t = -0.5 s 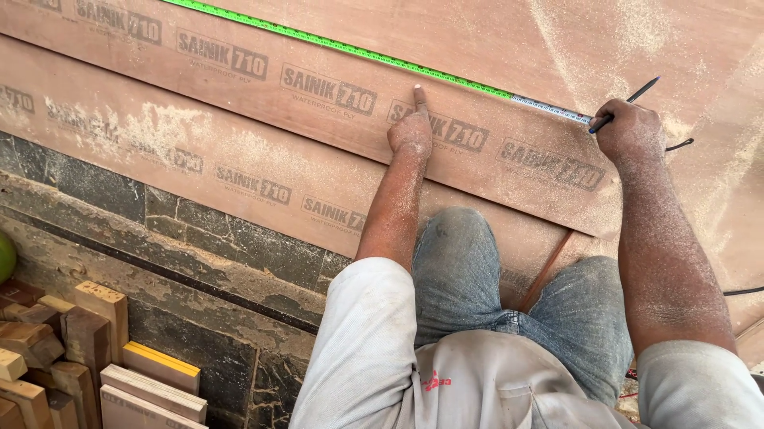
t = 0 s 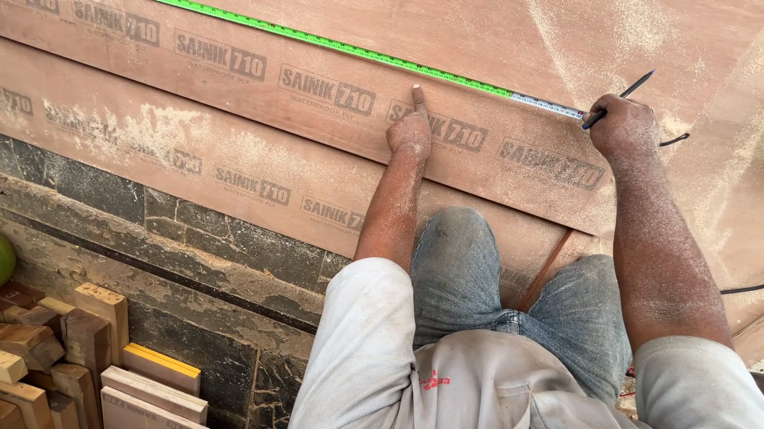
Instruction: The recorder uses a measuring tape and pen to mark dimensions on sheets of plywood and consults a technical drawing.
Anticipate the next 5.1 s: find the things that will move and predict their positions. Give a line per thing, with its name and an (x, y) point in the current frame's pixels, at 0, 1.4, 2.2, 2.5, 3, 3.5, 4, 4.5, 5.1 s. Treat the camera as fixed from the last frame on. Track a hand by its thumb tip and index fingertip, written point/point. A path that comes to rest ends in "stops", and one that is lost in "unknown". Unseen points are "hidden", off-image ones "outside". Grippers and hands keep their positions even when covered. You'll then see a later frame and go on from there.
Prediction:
green measuring tape: (460, 81) (506, 113) (558, 121) (562, 119) (572, 149) hidden hidden hidden hidden
dark pen: (625, 94) (632, 126) (736, 149) (746, 147) (699, 170) (652, 287) (640, 303) (625, 319) (625, 315)
left hand: (418, 135)/(411, 86) (410, 135)/(403, 88) (415, 143)/(427, 70) (413, 141)/(422, 66) (421, 152)/(415, 87) (465, 227)/(431, 193) (445, 270)/(415, 241) (477, 310)/(455, 269) (475, 306)/(454, 265)
right hand: (588, 117)/(595, 117) (599, 147)/(603, 145) (677, 161)/(694, 165) (693, 158)/(709, 163) (663, 182)/(668, 185) (617, 287)/(631, 281) (598, 305)/(619, 294) (581, 319)/(602, 310) (586, 317)/(606, 309)

